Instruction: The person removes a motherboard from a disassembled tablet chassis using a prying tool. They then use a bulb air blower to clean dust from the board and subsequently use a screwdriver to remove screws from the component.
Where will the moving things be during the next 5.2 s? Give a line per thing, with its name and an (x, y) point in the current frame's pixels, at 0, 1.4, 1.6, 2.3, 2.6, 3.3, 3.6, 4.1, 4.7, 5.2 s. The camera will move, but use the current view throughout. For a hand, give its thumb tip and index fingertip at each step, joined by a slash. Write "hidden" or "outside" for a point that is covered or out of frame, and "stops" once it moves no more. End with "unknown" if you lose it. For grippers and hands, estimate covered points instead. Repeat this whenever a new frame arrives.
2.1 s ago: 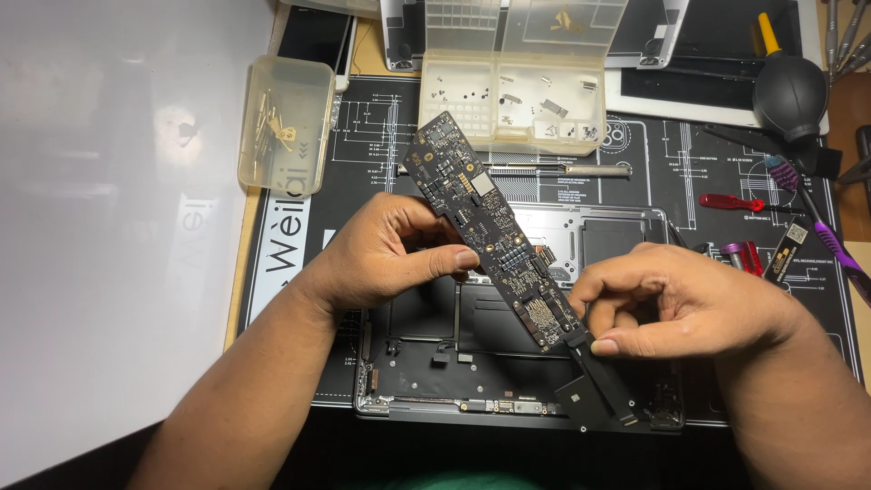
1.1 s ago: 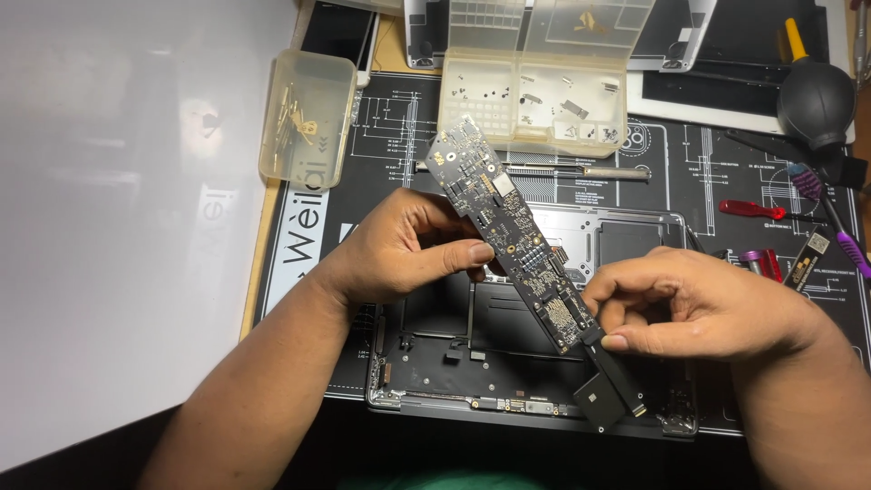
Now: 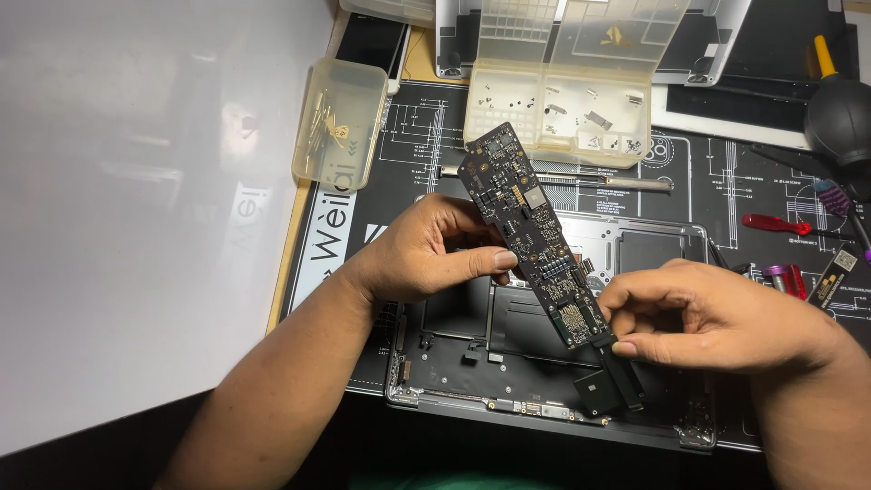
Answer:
long black motherboard: (555, 272) (539, 234) (539, 228) (535, 224) (534, 229) (551, 281) (551, 287) (549, 290) (538, 272) (493, 199)
black bulb air blower with orange nozzle: (840, 116) (840, 116) (857, 122) outside outside outside outside outside outside outside
left hand: (513, 260)/(528, 259) (505, 214)/(503, 243) (502, 208)/(500, 240) (498, 202)/(497, 232) (499, 207)/(500, 238) (529, 251)/(517, 275) (529, 257)/(508, 279) (529, 260)/(516, 285) (515, 241)/(505, 260) (437, 173)/(452, 176)
right hand: (619, 348)/(616, 340) (830, 125)/outside (807, 136)/outside outside outside outside outside outside outside outside

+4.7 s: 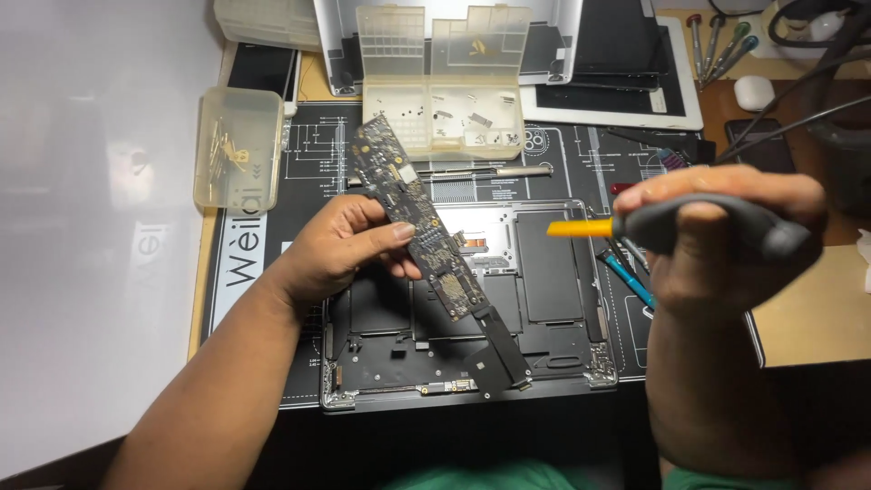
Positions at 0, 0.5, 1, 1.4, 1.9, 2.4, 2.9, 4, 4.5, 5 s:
long black motherboard: (438, 257) (388, 198) (384, 189) (420, 201) (491, 327) (475, 299) (469, 288) (434, 235) (420, 208) (408, 200)
black bulb air blower with orange nozzle: (701, 225) (703, 128) (597, 97) (611, 107) stops
left hand: (413, 233)/(408, 252) (330, 181)/(346, 182) (336, 185)/(348, 202) (388, 201)/(396, 222) (450, 367)/(464, 353) (423, 318)/(429, 267) (413, 308)/(409, 267) (362, 304)/(375, 266) (343, 296)/(364, 263) (341, 288)/(361, 258)
right hand: (696, 214)/(724, 189) (684, 127)/(719, 99) (595, 129)/(573, 68) (607, 268)/(631, 194) (555, 341)/(547, 313) (536, 320)/(531, 295) (721, 267)/(717, 251) (662, 278)/(670, 267) (671, 286)/(675, 275) (653, 304)/(662, 291)

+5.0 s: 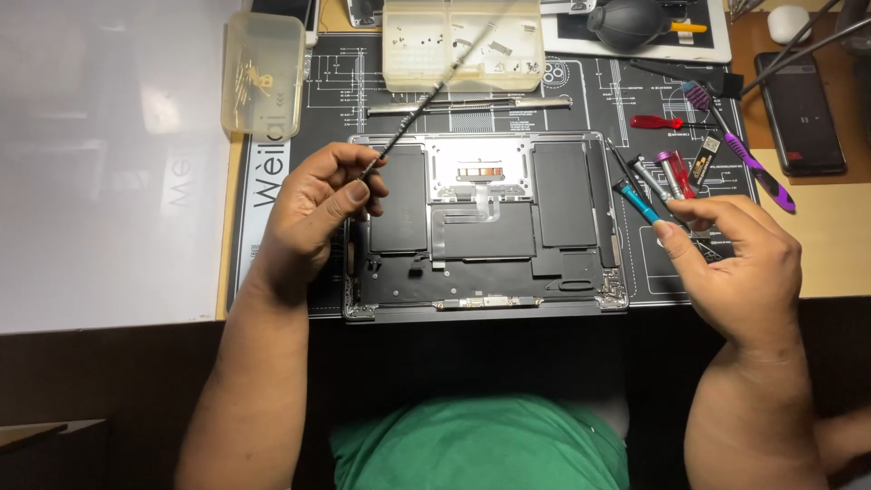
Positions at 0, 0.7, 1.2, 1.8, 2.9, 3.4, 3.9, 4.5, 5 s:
long black motherboard: (425, 102) (466, 183) (473, 221) stops
teal precision screwdriver: (641, 207) (641, 207) (641, 207) (641, 207) hidden (596, 199) (573, 201) (548, 205) (544, 202)
left hand: (361, 186)/(379, 164) (410, 211)/(400, 171) (420, 243)/(418, 204) (425, 249)/(419, 206) (425, 245)/(422, 206) (426, 245)/(422, 205) (425, 247)/(421, 206) (425, 252)/(422, 212) (422, 249)/(417, 206)
right hand: (663, 222)/(672, 208) (691, 202)/(688, 194) (658, 194)/(663, 185) (726, 163)/(733, 167) (688, 178)/(701, 173) (566, 217)/(637, 161) (550, 215)/(598, 169) (533, 215)/(558, 184) (532, 212)/(556, 174)

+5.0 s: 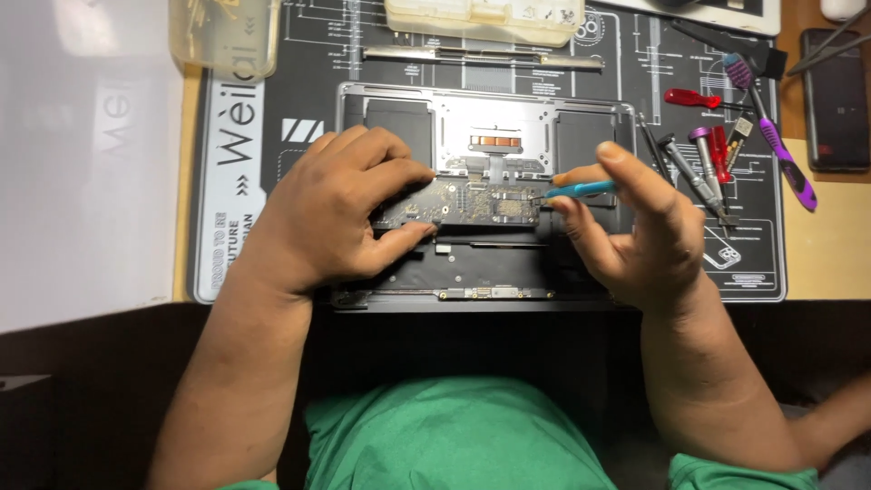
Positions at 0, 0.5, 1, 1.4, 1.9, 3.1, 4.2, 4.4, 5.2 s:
long black motherboard: (490, 206) (476, 207) (531, 182) (564, 238) (583, 225) (588, 232) (596, 228) (602, 233) (607, 247)
teal precision screwdriver: (582, 189) (721, 221) (757, 228) (782, 233) (791, 236) (801, 245) (799, 253) (808, 260) (807, 258)
left hand: (427, 232)/(425, 181) (397, 232)/(400, 172) (423, 229)/(440, 243) (394, 159)/(471, 224) (402, 230)/(412, 234) (417, 259)/(445, 240) (438, 264)/(415, 209) (440, 271)/(416, 213) (438, 305)/(427, 219)
right hand: (561, 199)/(608, 159) (681, 224)/(697, 209) (779, 267)/(752, 273) (715, 202)/(718, 219) (721, 198)/(723, 220) (729, 207)/(722, 227) (734, 221)/(783, 276) (746, 222)/(736, 230) (746, 229)/(724, 223)

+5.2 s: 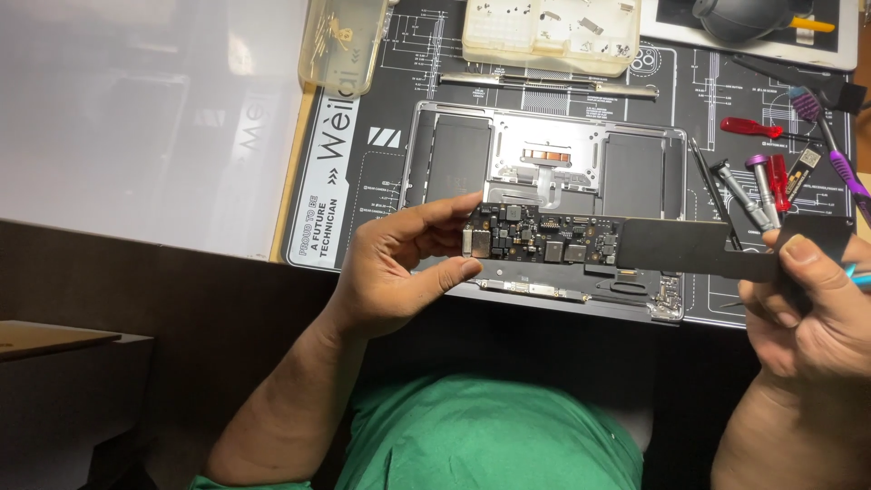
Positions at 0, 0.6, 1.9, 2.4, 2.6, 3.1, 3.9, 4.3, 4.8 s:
long black motherboard: (640, 244) (641, 252) (504, 311) (492, 317) (487, 313) (489, 367) (501, 391) (521, 285) (587, 269)
teal precision screwdriver: (859, 276) (860, 278) (795, 321) (732, 217) (724, 215) (713, 214) (839, 254) (752, 299) (783, 289)
left hand: (478, 272)/(476, 198) (479, 279)/(479, 215) (476, 273)/(508, 249) (497, 260)/(514, 237) (501, 250)/(511, 242) (553, 296)/(555, 306) (565, 345)/(570, 357) (535, 289)/(534, 299) (599, 270)/(595, 267)
right hand: (795, 245)/(772, 239) (798, 248)/(775, 242) (748, 314)/(751, 281) (720, 218)/(731, 194) (708, 218)/(727, 187) (702, 208)/(718, 186) (853, 262)/outside (740, 308)/(757, 288) (759, 301)/(753, 274)

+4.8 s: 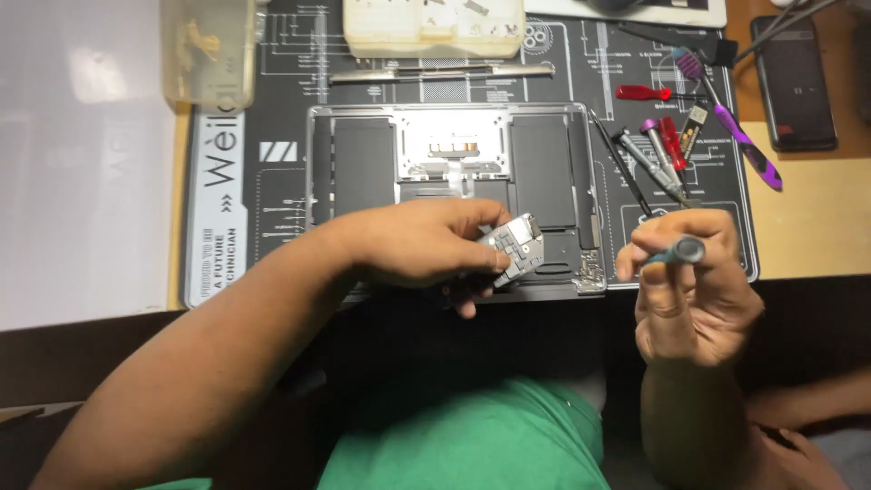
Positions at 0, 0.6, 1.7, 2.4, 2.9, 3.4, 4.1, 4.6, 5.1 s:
long black motherboard: (497, 261) (366, 315) (350, 346) (355, 353) (370, 256) (391, 260) (392, 276) stops
teal precision screwdriver: (672, 253) (548, 319) (451, 260) (433, 255) hidden hidden (449, 282) (431, 286) (430, 281)
left hand: (507, 261)/(505, 258) (344, 276)/(330, 233) (381, 241)/(393, 241) (381, 240)/(394, 236) (386, 249)/(399, 238) (393, 267)/(399, 241) (393, 284)/(401, 259) (399, 284)/(408, 262) (400, 281)/(408, 258)
right hand: (653, 269)/(646, 241) (542, 343)/(551, 314) (427, 262)/(424, 250) (419, 256)/(408, 245) (430, 257)/(415, 251) (433, 269)/(407, 261) (440, 297)/(423, 253) (440, 295)/(474, 311) (448, 293)/(475, 316)

